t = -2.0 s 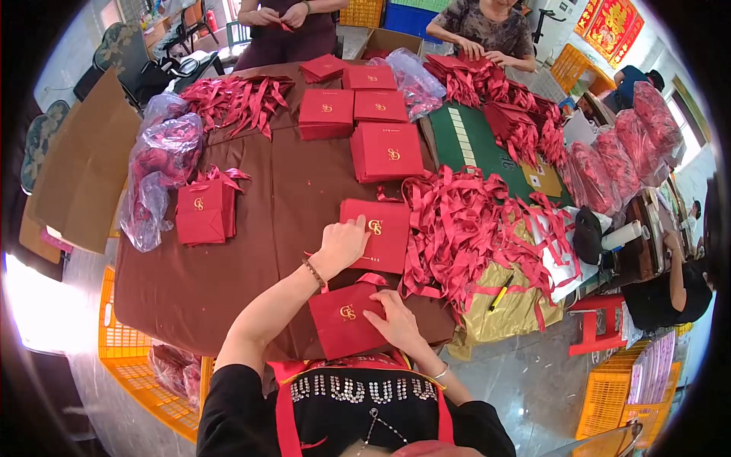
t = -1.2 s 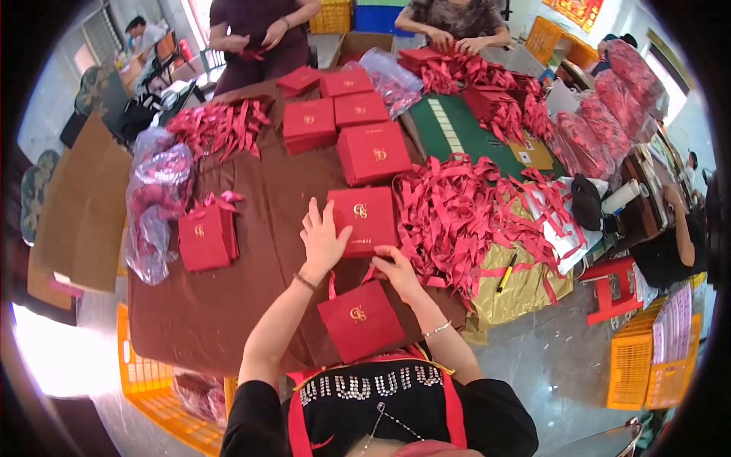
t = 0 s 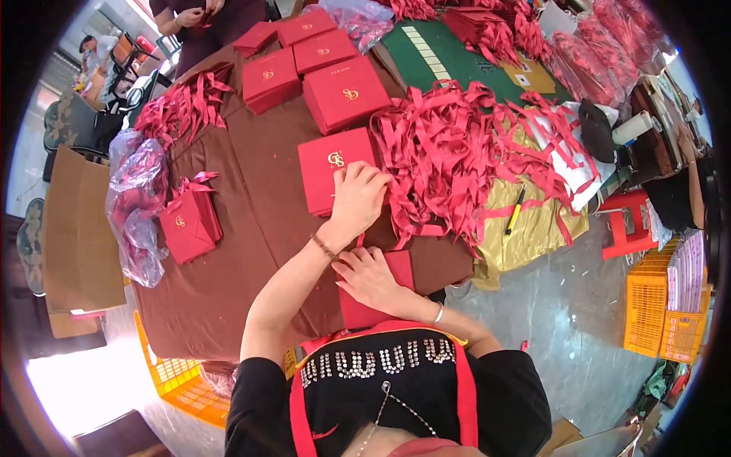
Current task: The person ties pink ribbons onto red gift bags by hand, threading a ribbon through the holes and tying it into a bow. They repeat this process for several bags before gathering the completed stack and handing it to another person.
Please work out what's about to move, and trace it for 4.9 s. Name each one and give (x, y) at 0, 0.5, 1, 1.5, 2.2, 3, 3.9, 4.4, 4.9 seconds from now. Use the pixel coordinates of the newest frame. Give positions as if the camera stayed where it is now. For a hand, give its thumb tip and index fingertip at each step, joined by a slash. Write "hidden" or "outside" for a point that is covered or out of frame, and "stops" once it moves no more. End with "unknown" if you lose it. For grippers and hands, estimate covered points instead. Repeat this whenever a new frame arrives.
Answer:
pink satin ribbon: hidden (402, 157) (274, 257) (285, 263) (229, 251) (296, 298) stops
left hand: (382, 191)/(390, 177) (397, 160)/(399, 155) (265, 245)/(264, 238) (280, 215)/(275, 209) (243, 262)/(245, 253) (349, 278)/(345, 278) stops
right hand: (339, 282)/(338, 265) (339, 286)/(334, 267) (354, 279)/(347, 262) (371, 249)/(365, 241) (364, 263)/(362, 253) (367, 263)/(364, 257) stops

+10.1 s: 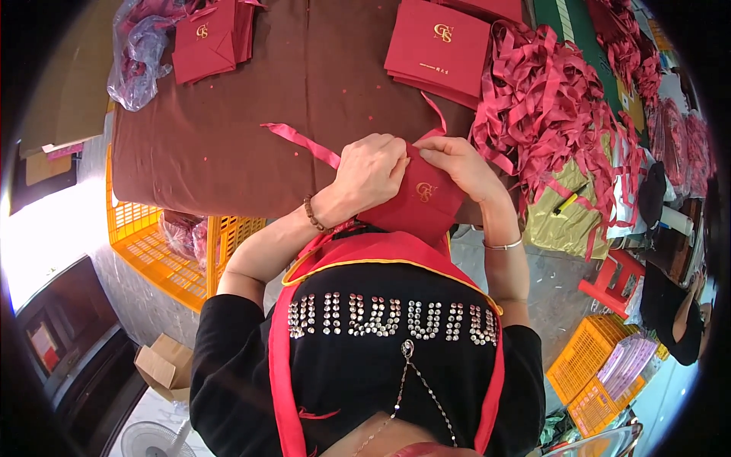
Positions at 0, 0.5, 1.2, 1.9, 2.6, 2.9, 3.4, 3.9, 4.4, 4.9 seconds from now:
pink satin ribbon: (324, 154) (324, 154) (313, 146) (324, 154) (326, 155) (328, 157) (336, 154) (326, 148) (355, 183) (363, 185)
left hand: (405, 159)/(395, 160) (403, 160)/(393, 160) (383, 151)/(379, 152) (400, 162)/(395, 161) (404, 165)/(399, 164) (405, 164)/(398, 162) (406, 166)/(406, 163) (403, 163)/(401, 156) (389, 144)/(385, 147) (402, 147)/(403, 149)
right hand: (421, 154)/(411, 151) (429, 152)/(415, 154) (422, 155)/(411, 153) (421, 156)/(413, 154) (423, 155)/(414, 156) (423, 157)/(415, 156) (427, 161)/(417, 154) (416, 160)/(408, 152) (397, 171)/(399, 159) (411, 171)/(408, 162)

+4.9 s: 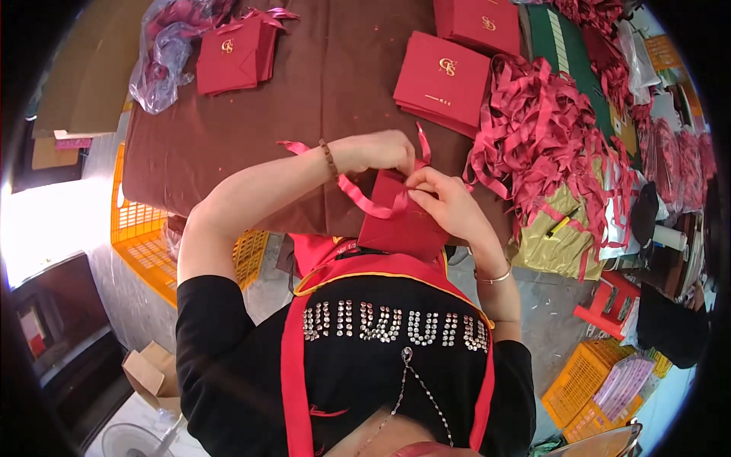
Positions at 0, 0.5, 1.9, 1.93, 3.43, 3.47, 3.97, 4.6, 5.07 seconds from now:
pink satin ribbon: (368, 206) (359, 203) (386, 176) (397, 162) (350, 196) (350, 196) (353, 195) (354, 198) (363, 197)
left hand: (405, 172)/(406, 174) (394, 123)/(390, 121) (406, 153)/(412, 152) (408, 160)/(414, 158) (412, 198)/(414, 192) (413, 198)/(415, 192) (415, 201)/(418, 194) (422, 198)/(421, 192) (418, 204)/(424, 201)
right hand: (413, 194)/(410, 186) (418, 189)/(414, 181) (432, 183)/(428, 178) (432, 184)/(427, 178) (437, 196)/(436, 193) (437, 196)/(436, 193) (440, 197)/(438, 194) (439, 200)/(439, 198) (440, 201)/(440, 200)

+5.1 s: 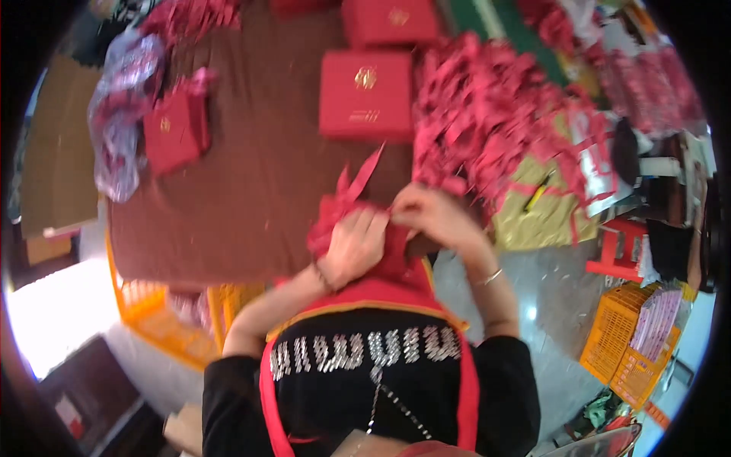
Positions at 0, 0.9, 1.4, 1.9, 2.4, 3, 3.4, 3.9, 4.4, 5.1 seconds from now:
red gift bag with gold logo: (363, 240) (353, 247) (347, 246) (341, 249) (344, 249) (345, 251) (347, 248) (348, 244) (349, 245) (323, 237)
pink satin ribbon: (320, 235) (354, 228) (336, 234) (336, 240) (342, 237) (337, 243) (340, 236) (342, 205) (352, 218) (323, 205)
left hand: (374, 227)/(378, 222) (359, 215)/(356, 209) (352, 208)/(350, 210) (349, 214)/(350, 214) (351, 209)/(352, 214) (353, 213)/(351, 221) (351, 206)/(351, 213) (327, 114)/(330, 121) (335, 206)/(318, 204) (301, 165)/(312, 155)
right hand: (395, 216)/(395, 216) (364, 227)/(371, 208) (356, 229)/(365, 212) (353, 231)/(362, 216) (359, 228)/(364, 212) (360, 228)/(364, 216) (362, 224)/(364, 212) (369, 232)/(373, 225) (369, 231)/(372, 220) (348, 235)/(352, 211)

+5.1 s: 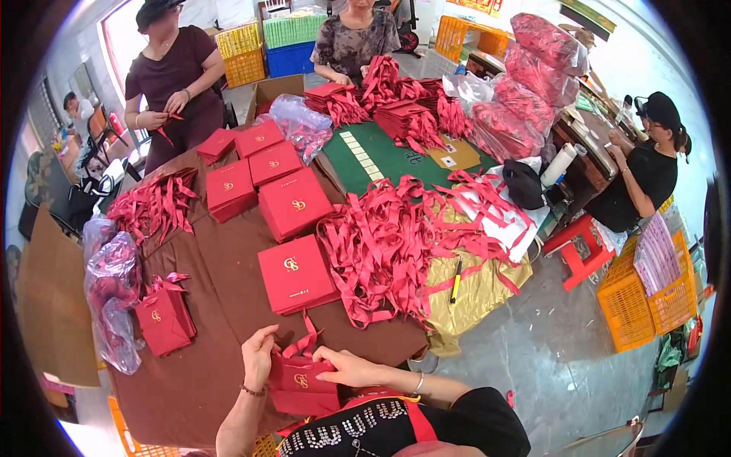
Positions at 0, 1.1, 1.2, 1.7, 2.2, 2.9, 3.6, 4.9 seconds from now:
red gift bag with gold logo: (303, 385) (302, 391) (303, 392) (320, 386) (323, 385) (323, 387) (326, 385) (313, 379)
pink satin ribbon: (295, 362) (291, 368) (291, 369) (304, 365) (286, 361) (285, 361) (291, 359) (317, 357)
left hand: (269, 337)/(275, 328) (266, 340)/(268, 334) (266, 340)/(270, 334) (282, 349)/(281, 339) (278, 348)/(278, 339) (277, 347)/(280, 340) (275, 341)/(276, 331) (279, 359)/(281, 349)
right hand: (319, 378)/(316, 360) (323, 381)/(296, 359) (323, 382)/(297, 361) (333, 358)/(318, 345) (291, 372)/(291, 364) (293, 369)/(297, 364) (302, 364)/(304, 360) (335, 358)/(330, 350)

